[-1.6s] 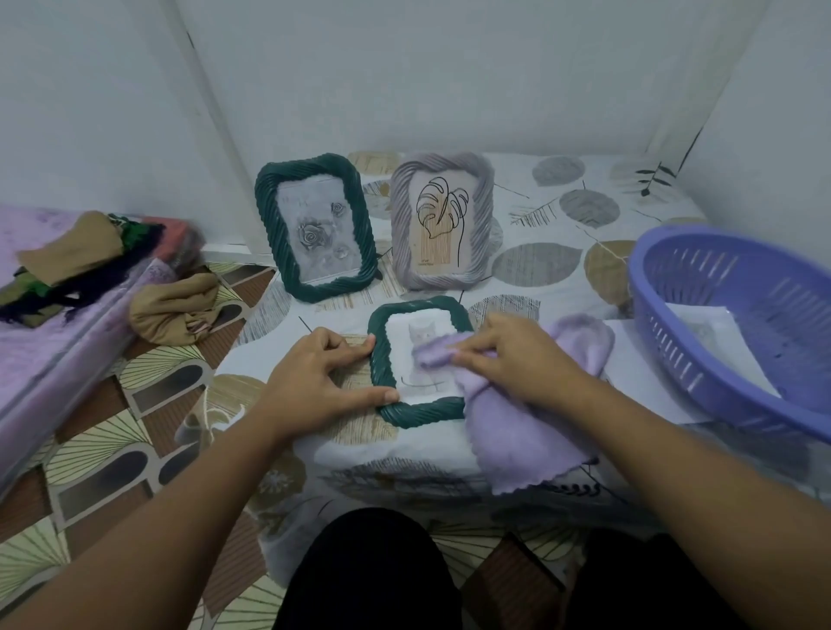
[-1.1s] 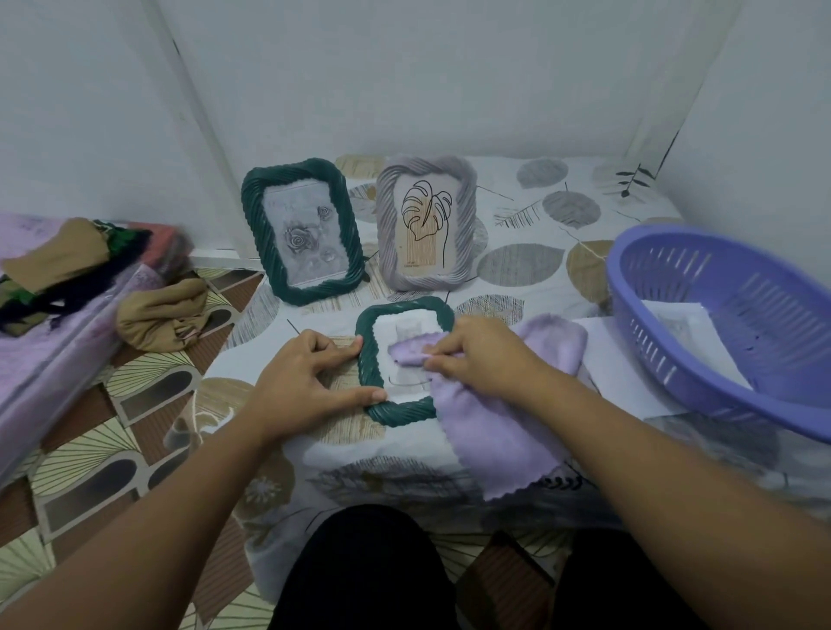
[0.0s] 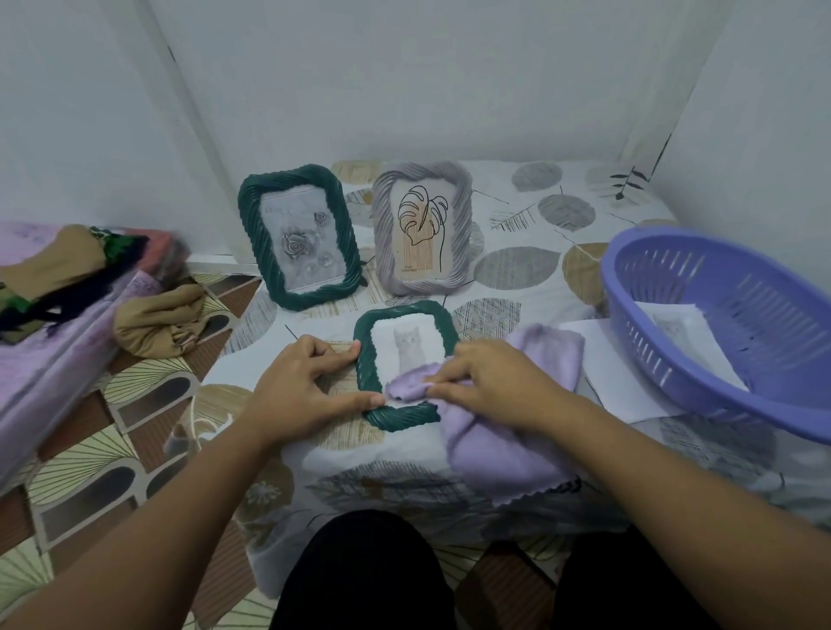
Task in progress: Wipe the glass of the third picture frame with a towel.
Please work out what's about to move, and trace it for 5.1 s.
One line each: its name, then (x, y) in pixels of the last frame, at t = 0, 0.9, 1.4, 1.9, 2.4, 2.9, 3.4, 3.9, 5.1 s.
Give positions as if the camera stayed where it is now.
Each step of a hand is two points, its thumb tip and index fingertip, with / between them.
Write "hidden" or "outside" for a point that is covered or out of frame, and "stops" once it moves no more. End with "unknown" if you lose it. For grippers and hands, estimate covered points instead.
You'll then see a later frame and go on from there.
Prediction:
lilac towel: (506, 429) (499, 426) (495, 423) (500, 427) (484, 419) (492, 428) (498, 420) (495, 431) (488, 422)
right hand: (423, 387)/(418, 387) (406, 385)/(401, 378) (403, 364)/(397, 357) (402, 386)/(401, 382) (394, 354)/(391, 348) (395, 396)/(389, 390) (411, 351)/(405, 344) (397, 392)/(391, 388) (439, 371)/(442, 373)

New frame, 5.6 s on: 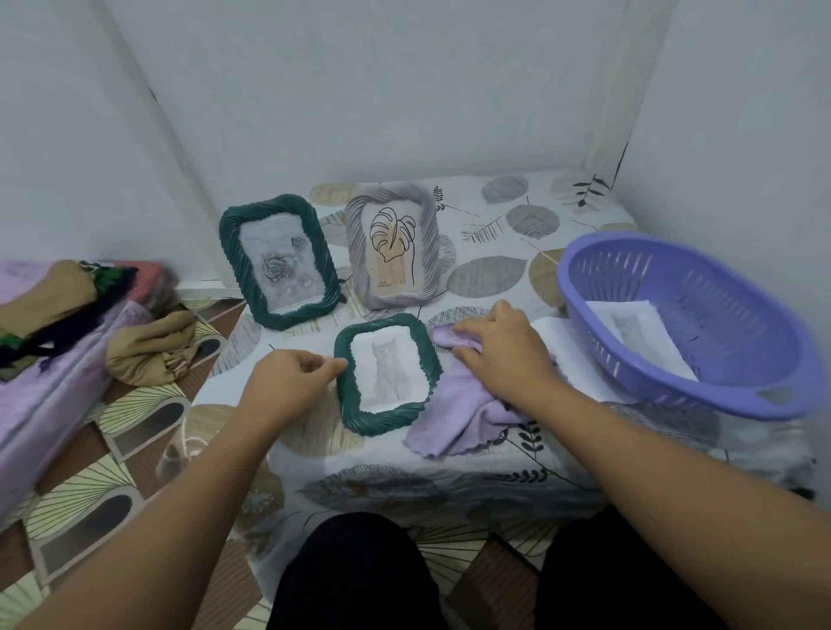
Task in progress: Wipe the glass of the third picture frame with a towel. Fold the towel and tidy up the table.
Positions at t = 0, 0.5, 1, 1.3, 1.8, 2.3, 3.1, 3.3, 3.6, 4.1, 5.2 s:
green picture frame with cat drawing: (388, 373) (389, 367) (362, 314) (386, 306) (472, 237) (515, 213) (516, 230) (516, 230) (516, 230) (518, 229) (511, 231)
lilac towel: (470, 399) (470, 408) (470, 408) (470, 408) (470, 408) (470, 408) (470, 408) (470, 408) (470, 408) (470, 408) (428, 390)
left hand: (344, 355)/(328, 361) (356, 355)/(355, 361) (319, 305)/(322, 305) (339, 299)/(345, 300) (432, 231)/(446, 233) (495, 220)/(492, 218) (508, 222)/(492, 233) (508, 222)/(491, 234) (511, 217)/(490, 231) (487, 215)/(449, 190) (392, 311)/(396, 319)
right hand: (459, 346)/(456, 330) (421, 344)/(425, 366) (412, 273)/(394, 309) (451, 233)/(391, 270) (505, 198)/(493, 218) (538, 216)/(547, 194) (545, 218)/(551, 218) (545, 217)/(549, 222) (545, 220)/(548, 225) (538, 220)/(563, 198) (414, 346)/(429, 341)

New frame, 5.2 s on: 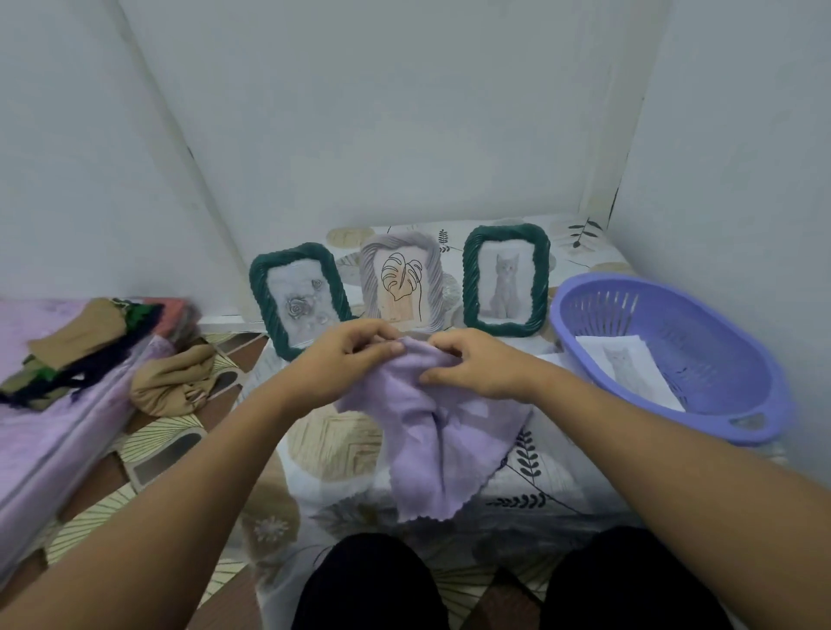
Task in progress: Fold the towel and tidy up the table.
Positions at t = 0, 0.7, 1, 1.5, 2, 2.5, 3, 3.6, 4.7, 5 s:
lilac towel: (435, 418) (411, 401) (390, 305) (410, 402) (406, 414) (409, 403) (407, 405) (394, 398) (398, 403) (389, 403)
left hand: (402, 346)/(405, 353) (323, 326)/(331, 333) (291, 261)/(308, 259) (352, 439)/(355, 439) (329, 403)/(332, 402) (338, 378)/(325, 386) (334, 380)/(333, 387) (465, 399)/(457, 392) (378, 421)/(376, 407) (369, 426)/(358, 405)
right hand: (421, 377)/(435, 372) (422, 342)/(448, 334) (435, 261)/(451, 257) (473, 449)/(484, 419) (481, 369)/(489, 388) (476, 358)/(484, 373) (477, 360)/(482, 367) (467, 370)/(480, 369) (432, 373)/(434, 377) (411, 387)/(421, 372)

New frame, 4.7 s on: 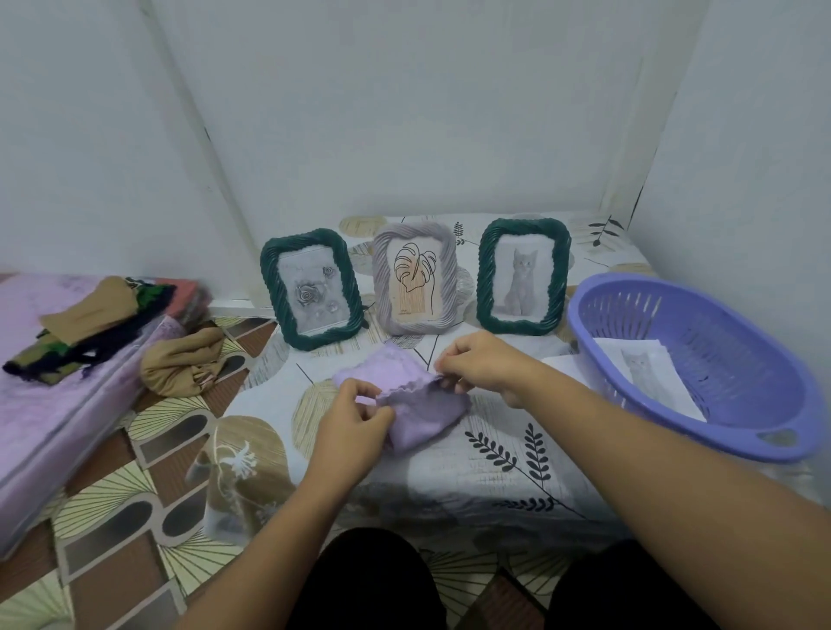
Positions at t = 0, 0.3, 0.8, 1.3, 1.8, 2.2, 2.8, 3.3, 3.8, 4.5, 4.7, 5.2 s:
lilac towel: (405, 396) (393, 396) (392, 393) (389, 399) (388, 389) (390, 391) (381, 375) (275, 398) (315, 376) (297, 403) stops
stack of white paper prints: (571, 370) (571, 370) (571, 370) (571, 370) (571, 370) (571, 370) (571, 370) (571, 370) (571, 370) (589, 408) (591, 406) (585, 400)
left hand: (384, 414)/(383, 400) (374, 418)/(364, 396) (412, 449)/(401, 439) (380, 434)/(375, 435) (361, 378)/(341, 369) (372, 381)/(349, 369) (372, 368)/(349, 373) (264, 410)/(242, 424) (322, 372)/(312, 377) (568, 388)/(539, 379) (572, 388)/(555, 383) (584, 398)/(581, 395)
right hand: (442, 367)/(443, 372) (419, 381)/(430, 366) (424, 434)/(420, 410) (440, 418)/(441, 419) (415, 366)/(426, 367) (407, 369)/(428, 364) (401, 359)/(412, 352) (291, 370)/(310, 347) (380, 349)/(395, 341) (595, 352)/(624, 389) stops

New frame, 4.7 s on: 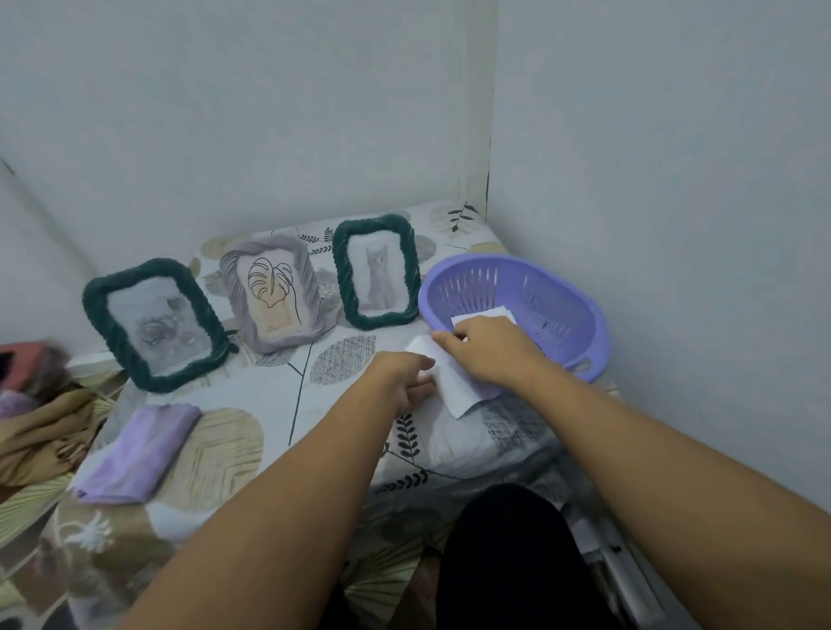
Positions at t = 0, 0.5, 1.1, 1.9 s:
stack of white paper prints: (452, 378) (453, 373) (397, 308) (512, 291)
left hand: (431, 366)/(420, 365) (446, 373)/(446, 370) (393, 308)/(390, 321) (430, 300)/(417, 309)
right hand: (438, 329)/(465, 357) (438, 329)/(466, 358) (426, 276)/(435, 310) (534, 281)/(534, 276)

